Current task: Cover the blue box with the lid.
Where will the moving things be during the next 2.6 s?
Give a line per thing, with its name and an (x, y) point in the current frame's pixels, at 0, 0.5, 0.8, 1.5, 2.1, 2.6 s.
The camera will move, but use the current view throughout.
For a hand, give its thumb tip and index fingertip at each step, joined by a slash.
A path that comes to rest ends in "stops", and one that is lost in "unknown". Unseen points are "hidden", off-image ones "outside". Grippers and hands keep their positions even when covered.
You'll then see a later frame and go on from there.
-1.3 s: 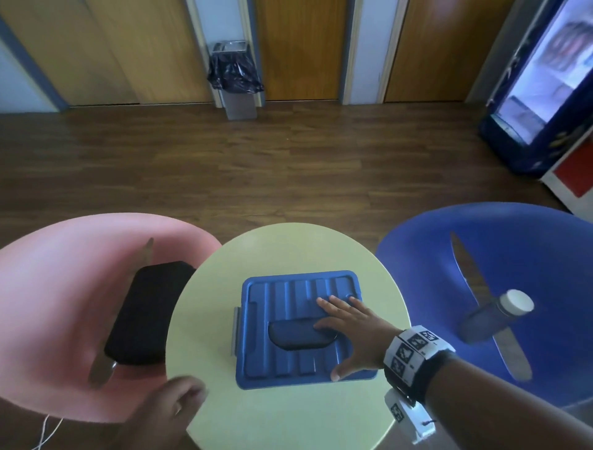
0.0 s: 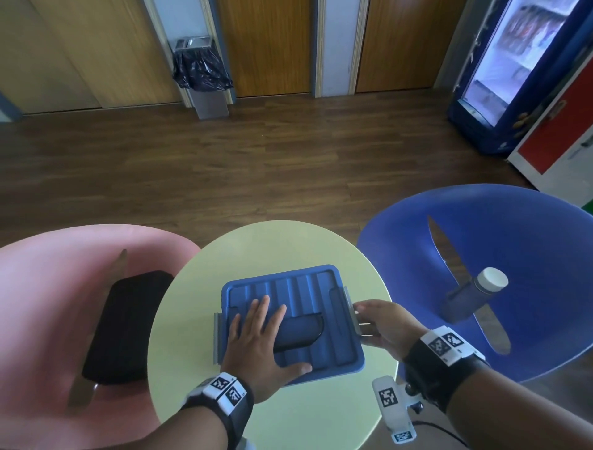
grey box latch: (350, 311) (344, 311) (342, 305) (338, 293) stops
grey box latch: (218, 338) (218, 338) (218, 338) (221, 326) (226, 320) (229, 317)
left hand: (310, 364)/(281, 303) (310, 365)/(282, 304) (307, 362)/(284, 305) (226, 337)/(229, 332) (227, 331)/(229, 331) (223, 349)/(222, 340)
right hand: (359, 311)/(349, 313) (342, 322)/(346, 322) (317, 324)/(320, 289) (301, 347)/(305, 317) (300, 334)/(300, 303) (322, 345)/(318, 304)

